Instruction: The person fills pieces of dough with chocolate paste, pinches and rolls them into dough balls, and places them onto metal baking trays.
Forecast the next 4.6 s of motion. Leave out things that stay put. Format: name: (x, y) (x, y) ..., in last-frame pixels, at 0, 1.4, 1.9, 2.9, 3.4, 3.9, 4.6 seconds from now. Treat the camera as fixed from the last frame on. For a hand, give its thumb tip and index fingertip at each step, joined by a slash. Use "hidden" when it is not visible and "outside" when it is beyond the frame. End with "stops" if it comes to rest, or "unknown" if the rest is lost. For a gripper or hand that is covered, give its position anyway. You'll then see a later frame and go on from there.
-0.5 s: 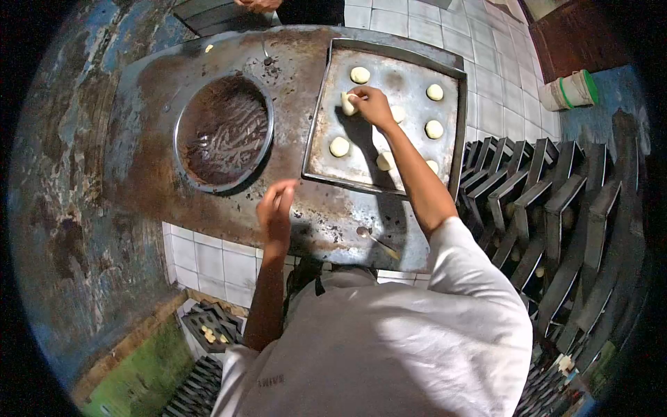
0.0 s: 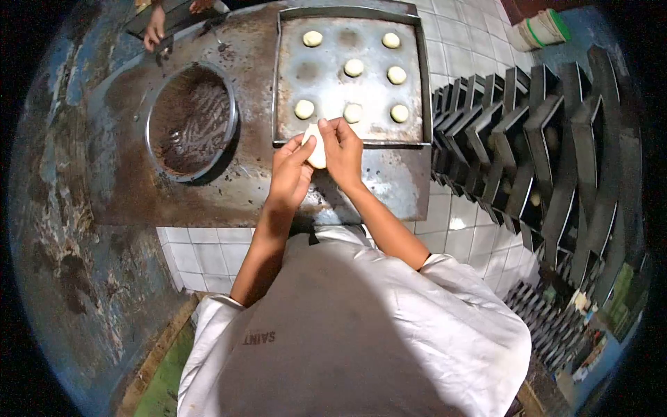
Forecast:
pale dough piece: (315, 146) (149, 200) (202, 188) (282, 244) (204, 306) (185, 291) (183, 301)
metal spoon: hidden (177, 140) (227, 183) hidden hidden (285, 283) (285, 283)
left hand: (312, 139)/(313, 130) (140, 203)/(143, 196) (184, 186)/(191, 172) (286, 257)/(274, 230) (184, 307)/(196, 293) (168, 281)/(177, 276) (166, 295)/(172, 286)
right hand: (321, 125)/(323, 133) (190, 134)/(192, 130) (245, 194)/(251, 191) (295, 250)/(284, 229) (204, 295)/(202, 279) (194, 298)/(184, 289) (181, 296)/(181, 292)

